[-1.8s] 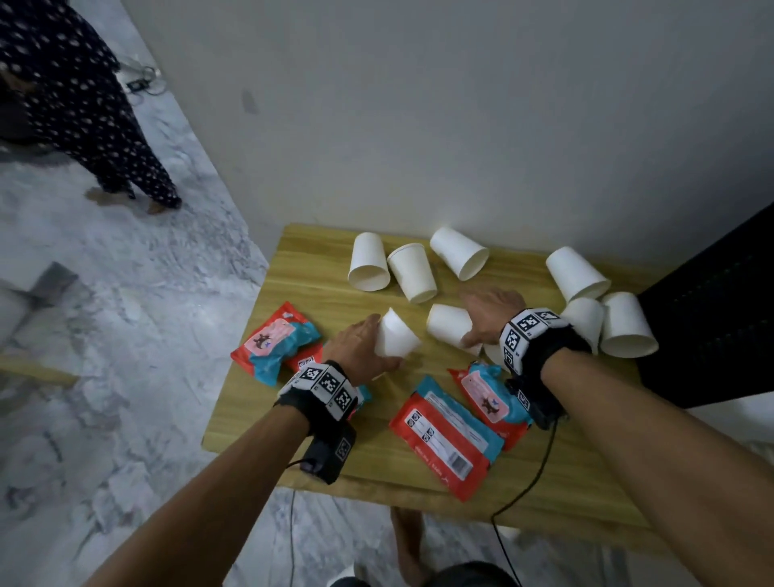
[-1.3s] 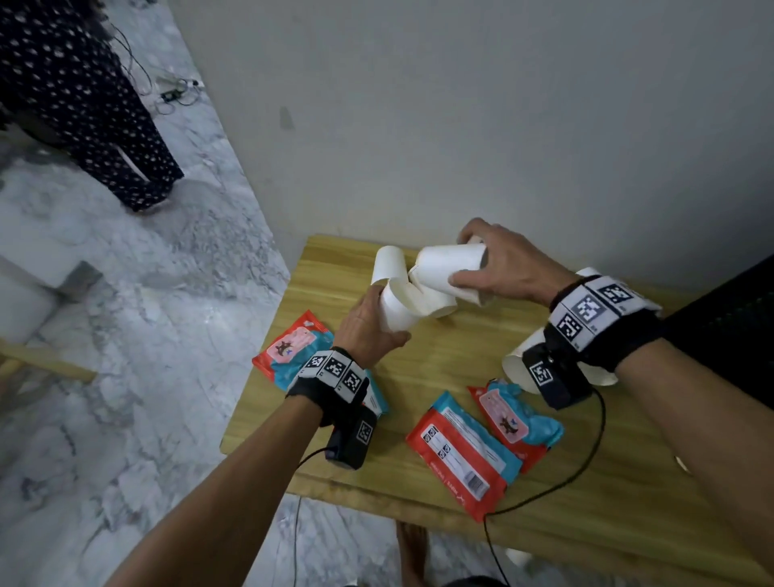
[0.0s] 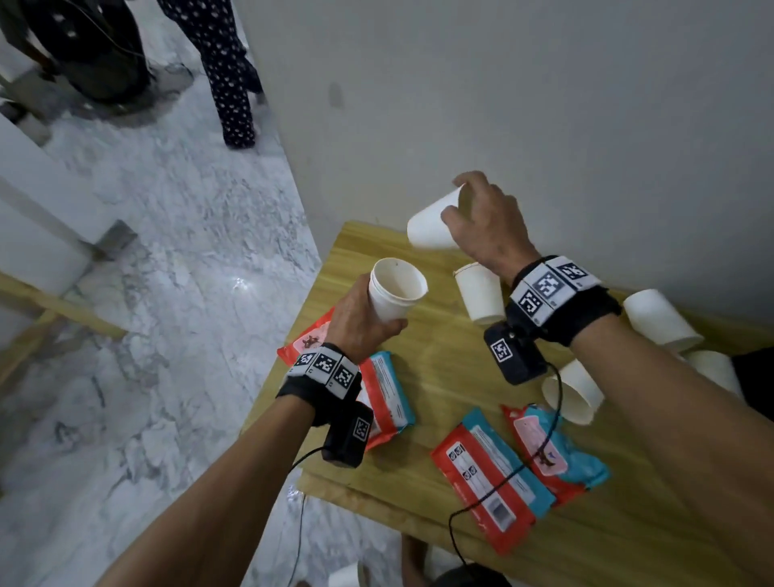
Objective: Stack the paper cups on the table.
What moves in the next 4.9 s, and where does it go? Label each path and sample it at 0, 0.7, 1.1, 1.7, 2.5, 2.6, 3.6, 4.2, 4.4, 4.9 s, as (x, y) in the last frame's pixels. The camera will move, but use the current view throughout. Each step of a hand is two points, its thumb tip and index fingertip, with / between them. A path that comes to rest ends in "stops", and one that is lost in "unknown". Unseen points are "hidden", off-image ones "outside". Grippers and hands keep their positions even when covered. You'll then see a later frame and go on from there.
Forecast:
white paper cup (stack base): (394, 290) (416, 286) (429, 288) (471, 278) (482, 292) (496, 294) (530, 330) (577, 334) (591, 338) (582, 346)
white paper cup: (480, 292) (470, 298) (485, 274) hidden hidden hidden hidden hidden hidden hidden
white paper cup: (540, 277) (540, 277) (540, 277) (546, 260) (557, 230) (562, 250) hidden hidden hidden hidden
white paper cup: (574, 390) (574, 390) (574, 390) (574, 390) (574, 390) (574, 390) (585, 389) (673, 310) hidden hidden
white paper cup: (714, 372) (714, 372) (714, 372) (714, 372) (714, 372) (714, 372) (714, 372) (714, 372) (714, 372) (661, 364)
left hand: (406, 324)/(381, 279) (427, 322)/(398, 285) (439, 325)/(411, 286) (481, 316)/(453, 276) (488, 332)/(463, 289) (502, 335)/(478, 289) (530, 373)/(507, 323) (579, 378)/(558, 323) (585, 387)/(566, 332) (576, 391)/(556, 337)
right hand: (450, 210)/(458, 185) (461, 259)/(465, 246) (474, 252)/(494, 258) (509, 226)/(509, 222) (565, 228)/(586, 182) (571, 237)/(587, 176) (582, 411)/(553, 379) (638, 311)/(675, 274) (659, 316)/(654, 302) (623, 376)/(674, 363)

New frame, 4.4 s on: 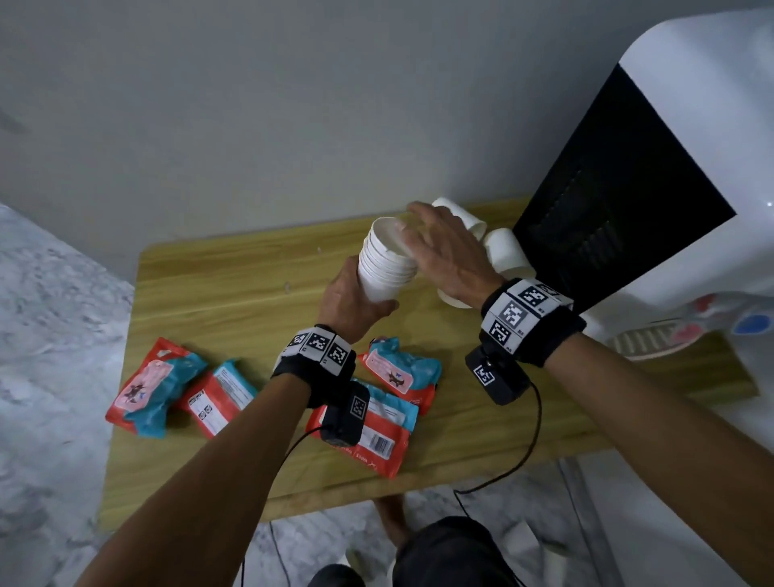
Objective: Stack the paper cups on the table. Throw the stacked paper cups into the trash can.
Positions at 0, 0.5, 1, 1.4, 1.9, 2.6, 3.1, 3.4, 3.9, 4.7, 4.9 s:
white paper cup (stack base): (386, 264) (386, 273) (392, 263) (412, 262) (405, 266) (363, 262) (340, 269) (336, 269) (364, 266) outside outside
white paper cup: (453, 297) (454, 258) (441, 205) hidden hidden hidden hidden hidden hidden hidden hidden
white paper cup: (508, 253) (508, 253) (508, 253) (508, 253) (490, 249) (362, 217) hidden hidden hidden hidden hidden
white paper cup: (461, 217) (461, 217) (461, 217) (461, 217) (461, 217) (429, 227) (411, 233) (395, 210) (374, 216) hidden hidden
left hand: (397, 306)/(367, 267) (394, 313)/(364, 275) (401, 302)/(371, 263) (416, 305)/(389, 264) (409, 309)/(382, 270) (378, 303)/(346, 264) (351, 314)/(319, 280) (347, 314)/(314, 280) (376, 309)/(346, 263) outside outside
right hand: (399, 224)/(407, 212) (436, 282)/(468, 253) (446, 178)/(449, 153) (444, 201)/(439, 204) (483, 277)/(504, 242) (353, 217)/(347, 181) (397, 234)/(435, 217) (392, 200)/(416, 186) (350, 230)/(346, 186) outside outside

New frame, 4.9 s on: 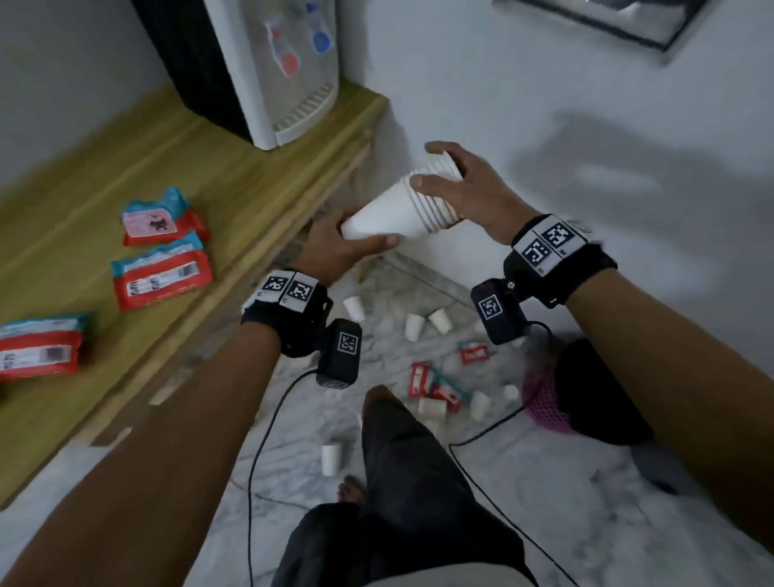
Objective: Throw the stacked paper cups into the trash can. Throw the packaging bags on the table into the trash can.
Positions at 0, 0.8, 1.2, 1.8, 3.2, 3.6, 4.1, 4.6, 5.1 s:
white paper cup (stack base): (399, 206) (608, 381) (593, 412) (569, 410) stops
red and blue packet with barcode: (40, 346) hidden hidden hidden (54, 331) (75, 333) (112, 333) (64, 305) (4, 353)
red and blue packet with barcode: (161, 271) hidden hidden hidden (151, 278) (161, 277) (162, 283) (115, 230) (172, 224)
red and blue packet with pink label: (161, 219) (161, 219) (161, 219) (161, 219) (161, 219) (161, 219) (161, 219) (161, 219) (165, 193)
left hand: (393, 241)/(372, 218) (649, 351)/(625, 351) (637, 378)/(613, 377) (598, 342)/(573, 337) (35, 362)/outside (74, 346)/outside (91, 343)/(42, 316) (6, 340)/outside (7, 361)/outside
right hand: (414, 181)/(423, 152) (678, 359)/(677, 362) (656, 393)/(652, 396) (631, 346)/(627, 348) (118, 296)/(128, 264) (142, 306)/(134, 268) (126, 308)/(115, 267) (76, 255)/(54, 222) (128, 249)/(131, 211)

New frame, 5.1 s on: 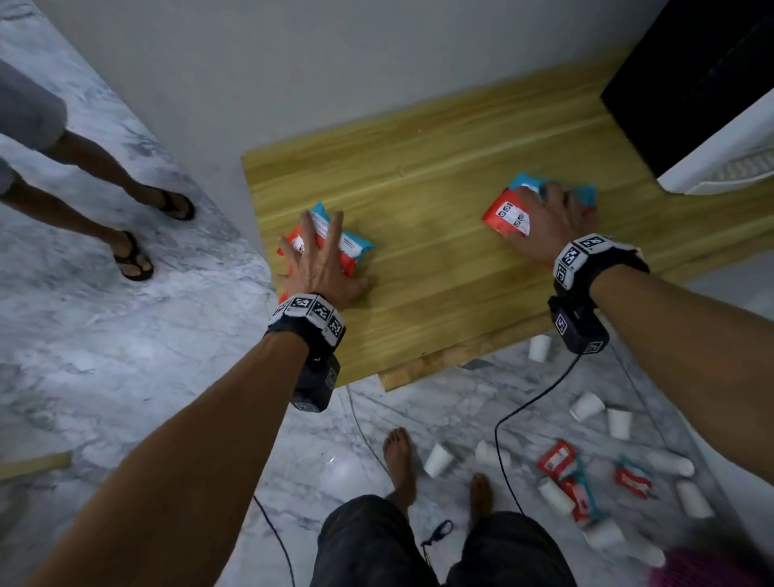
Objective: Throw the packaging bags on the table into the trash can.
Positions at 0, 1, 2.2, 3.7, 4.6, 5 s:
red and blue packet with pink label: (290, 272) (519, 300) outside outside outside hidden
red and blue packet with barcode: (331, 241) (609, 287) outside outside outside outside
red and blue packet with barcode: (514, 209) (696, 288) outside outside outside outside
red and blue packet with pink label: (576, 201) (696, 353) outside outside outside hidden
left hand: (375, 281)/(341, 215) (594, 320)/(622, 269) outside outside outside outside
right hand: (502, 232)/(524, 195) (681, 321)/(712, 273) outside outside outside outside

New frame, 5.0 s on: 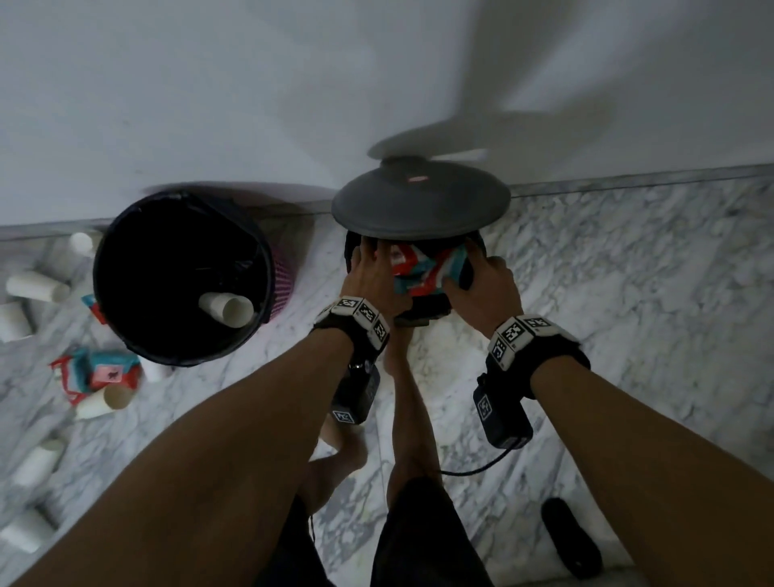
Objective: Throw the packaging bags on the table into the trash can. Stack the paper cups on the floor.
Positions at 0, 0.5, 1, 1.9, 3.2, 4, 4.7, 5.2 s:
white paper cup (stack base): (27, 530) (27, 530) (27, 530) (27, 530) (23, 523) outside outside outside
white paper cup: (39, 462) (39, 462) (39, 462) (39, 462) (34, 474) outside hidden hidden
left hand: (418, 299)/(385, 230) (326, 299)/(271, 243) (25, 466)/outside outside (28, 519)/outside outside outside outside
right hand: (444, 280)/(468, 240) (344, 265)/(356, 259) outside/(29, 375) outside (37, 488)/(8, 481) outside outside outside

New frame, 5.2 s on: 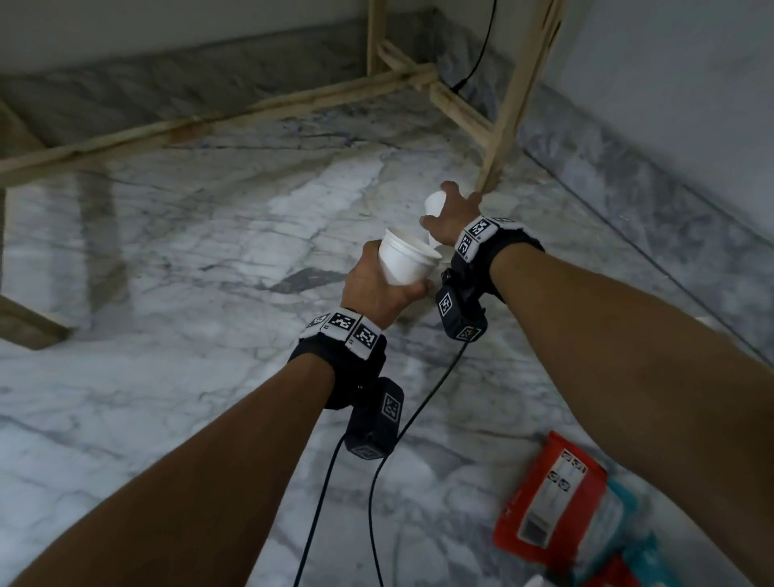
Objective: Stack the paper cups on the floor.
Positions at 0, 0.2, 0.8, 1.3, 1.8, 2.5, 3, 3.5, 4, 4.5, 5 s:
white paper cup (stack base): (406, 258) (402, 262) (510, 296) (562, 469) (511, 548) outside outside outside outside outside outside
white paper cup: (437, 208) (445, 250) (583, 221) hidden hidden hidden hidden hidden hidden hidden hidden
white paper cup: outside outside outside outside outside (708, 467) hidden hidden hidden hidden hidden
left hand: (435, 283)/(392, 250) (429, 286)/(385, 254) (536, 332)/(478, 270) (590, 507)/(521, 423) (529, 581)/(465, 487) outside/(608, 497) outside/(738, 546) outside/(767, 545) outside/(766, 565) outside outside/(755, 560)
right hand: (422, 219)/(444, 189) (427, 245)/(457, 218) (590, 174)/(627, 171) (621, 457)/(617, 431) outside (770, 513)/outside outside outside outside outside outside

